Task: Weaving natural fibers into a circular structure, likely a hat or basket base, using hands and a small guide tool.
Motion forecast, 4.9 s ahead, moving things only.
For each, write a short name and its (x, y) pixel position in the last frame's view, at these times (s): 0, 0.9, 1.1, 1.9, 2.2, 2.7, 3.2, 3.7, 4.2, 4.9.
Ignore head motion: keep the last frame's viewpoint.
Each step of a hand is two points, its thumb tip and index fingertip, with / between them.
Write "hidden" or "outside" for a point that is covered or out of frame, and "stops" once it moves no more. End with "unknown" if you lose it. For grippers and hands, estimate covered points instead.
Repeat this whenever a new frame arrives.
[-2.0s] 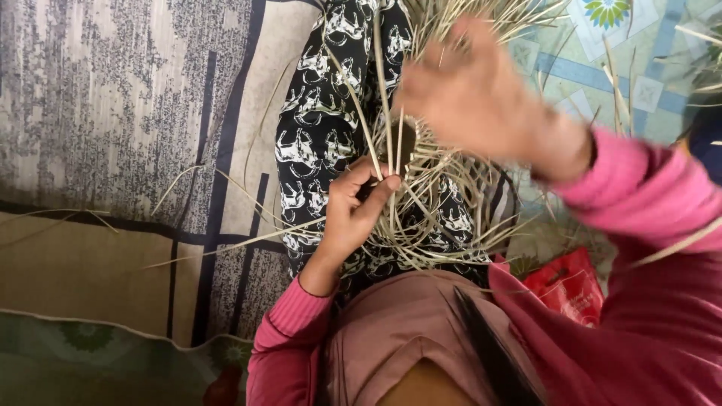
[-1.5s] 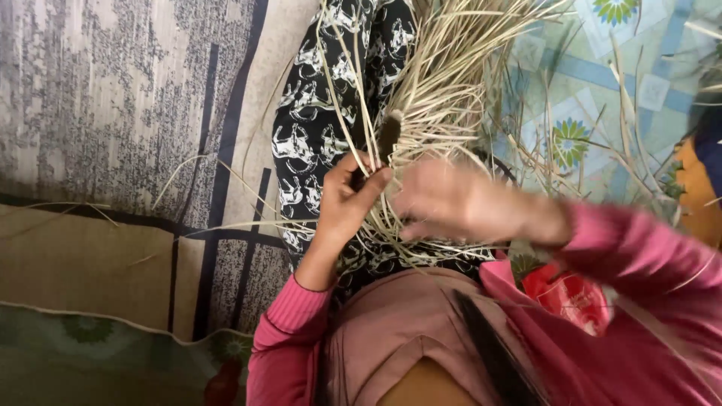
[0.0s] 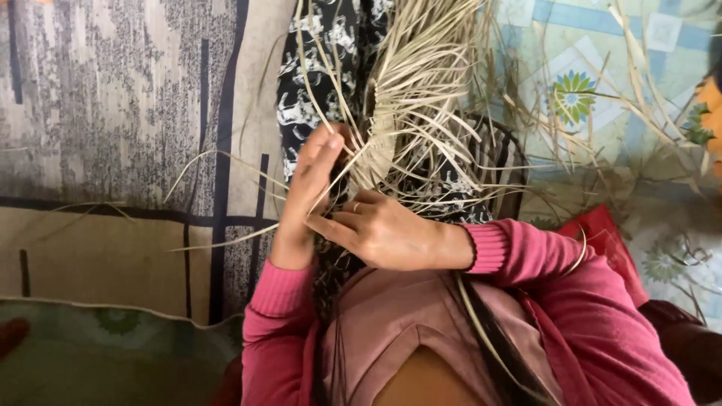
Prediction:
small woven straw basket with long loose fibers: (375, 144) (359, 145) (356, 147) (357, 150) (366, 142) (372, 128) (377, 123) (384, 127) (385, 128) (345, 138)
left hand: (343, 137)/(352, 143) (271, 186)/(266, 183) (245, 190)/(244, 191) (325, 158)/(318, 154) (343, 200)/(345, 203) (358, 134)/(358, 129) (374, 155)/(373, 149) (384, 159)/(389, 162) (400, 165)/(394, 160) (191, 214)/(260, 200)
right hand: (337, 224)/(312, 216) (369, 217)/(361, 207) (353, 239)/(350, 224) (351, 241)/(348, 231) (349, 189)/(337, 170) (421, 169)/(402, 163) (547, 144)/(535, 144) (412, 161)/(406, 158) (405, 225)/(400, 212) (399, 217)/(391, 203)

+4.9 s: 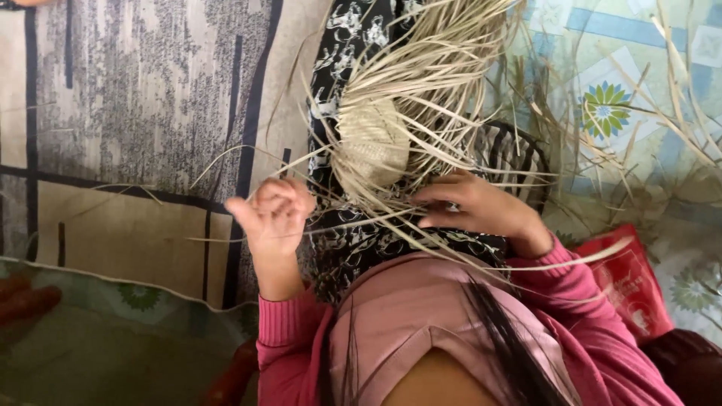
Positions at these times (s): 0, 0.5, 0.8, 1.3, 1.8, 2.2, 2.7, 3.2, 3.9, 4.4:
small woven straw basket with long loose fibers: (373, 140) (388, 151) (392, 137) (382, 142) (366, 155) (373, 147) (390, 147) (398, 127) (416, 125) (421, 130)
left hand: (221, 204)/(286, 195) (201, 178)/(195, 162) (381, 138)/(378, 121) (365, 143)/(357, 152) (347, 167)/(319, 148) (358, 173)/(336, 152) (390, 176)/(390, 177) (393, 147)/(387, 152) (409, 158)/(407, 158) (416, 160)/(416, 157)
right hand: (421, 222)/(413, 206) (467, 225)/(454, 220) (469, 205)/(466, 209) (625, 189)/(641, 197) (400, 198)/(375, 155) (403, 164)/(397, 160) (407, 177)/(410, 171) (401, 140)/(407, 140) (418, 158)/(424, 153) (406, 133)/(412, 136)

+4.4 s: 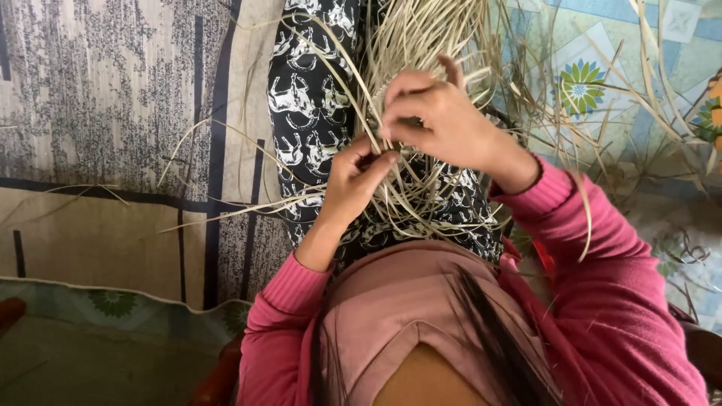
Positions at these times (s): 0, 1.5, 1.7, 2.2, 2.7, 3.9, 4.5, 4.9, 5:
left hand: (398, 157)/(397, 154) (391, 164)/(390, 174) (394, 172)/(392, 177) (394, 170)/(399, 170) (405, 174)/(401, 176) (399, 172)/(400, 174) (390, 173)/(400, 172) stops
right hand: (386, 130)/(393, 133) (399, 170)/(392, 163) (394, 167)/(397, 163) (398, 171)/(400, 174) (403, 163)/(398, 160) (407, 163)/(400, 162) (408, 173)/(397, 170) (401, 178)/(396, 178) (391, 158)/(394, 160)

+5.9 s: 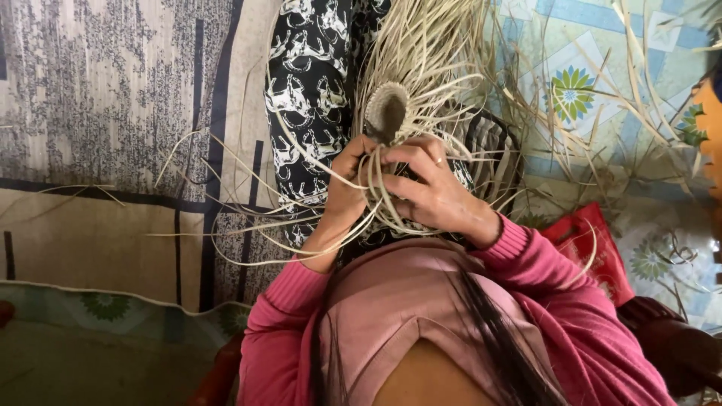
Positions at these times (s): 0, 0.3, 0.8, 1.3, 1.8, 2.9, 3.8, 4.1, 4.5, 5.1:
small woven straw basket with long loose fibers: (388, 120) (389, 119) (388, 121) (400, 119) (406, 122) (405, 122) (402, 128) (402, 125) (404, 132) (405, 133)
left hand: (385, 159)/(385, 163) (391, 148)/(390, 156) (386, 149)/(384, 155) (403, 150)/(404, 154) (410, 156)/(409, 155) (135, 205)/(149, 166) (388, 170)/(392, 172) (388, 169)/(391, 177) (394, 173)/(396, 181) (405, 175)/(407, 181)
right hand: (376, 194)/(377, 182) (438, 174)/(431, 157) (565, 142)/(584, 138) (453, 180)/(447, 171) (372, 217)/(365, 218) (406, 150)/(407, 148) (407, 159)/(399, 149) (389, 183)/(402, 165) (400, 194)/(400, 190) (418, 182)/(412, 175)

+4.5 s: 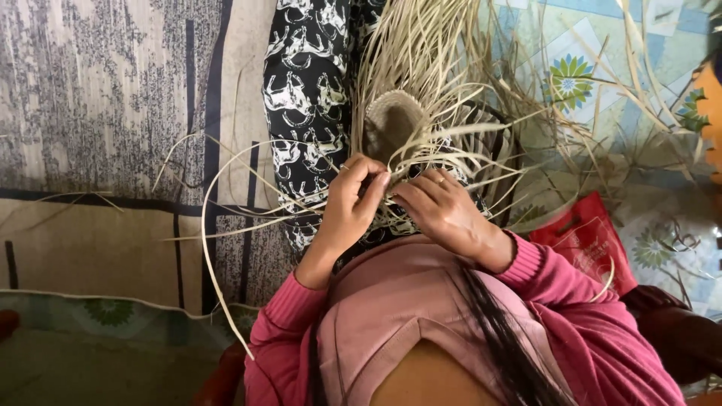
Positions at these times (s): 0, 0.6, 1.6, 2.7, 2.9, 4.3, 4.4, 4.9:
small woven straw basket with long loose fibers: (396, 131) (396, 132) (392, 131) (396, 135) (396, 136) (391, 129) (389, 131) (384, 115)
left hand: (388, 173)/(390, 180) (398, 174)/(401, 180) (403, 183)/(398, 181) (404, 181)/(400, 186) (408, 182)/(407, 189) (404, 163)/(399, 169) (404, 163)/(398, 169) (386, 141)/(387, 149)
right hand: (394, 193)/(394, 189) (412, 180)/(405, 174) (405, 166)/(397, 164) (416, 171)/(402, 177) (402, 153)/(393, 153) (435, 189)/(432, 188) (583, 124)/(562, 124) (511, 217)/(495, 205)

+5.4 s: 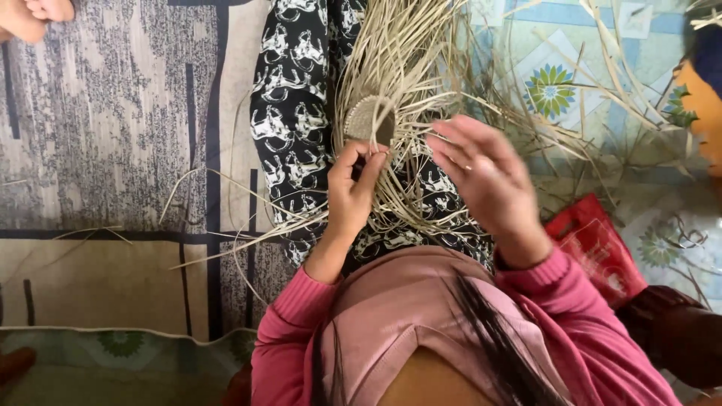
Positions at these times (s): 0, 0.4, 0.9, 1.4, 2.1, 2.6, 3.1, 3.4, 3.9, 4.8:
small woven straw basket with long loose fibers: (370, 129) (371, 130) (375, 134) (370, 128) (372, 133) (381, 137) (364, 139) (361, 135) (368, 146) (359, 150)
left hand: (385, 155)/(387, 154) (391, 156)/(397, 158) (397, 155)/(388, 152) (377, 159)/(363, 144) (159, 384)/(46, 372) (294, 184)/(288, 137) (250, 197)/(258, 186) (358, 160)/(348, 166) (353, 176)/(358, 184) (358, 193)/(361, 197)
right hand: (473, 170)/(458, 133) (402, 158)/(401, 151) (393, 169)/(393, 167) (321, 272)/(300, 273) (394, 196)/(382, 159) (380, 202)/(390, 174) (369, 209)/(371, 187) (370, 215)/(367, 188) (386, 190)/(377, 176) (369, 191)/(361, 186)

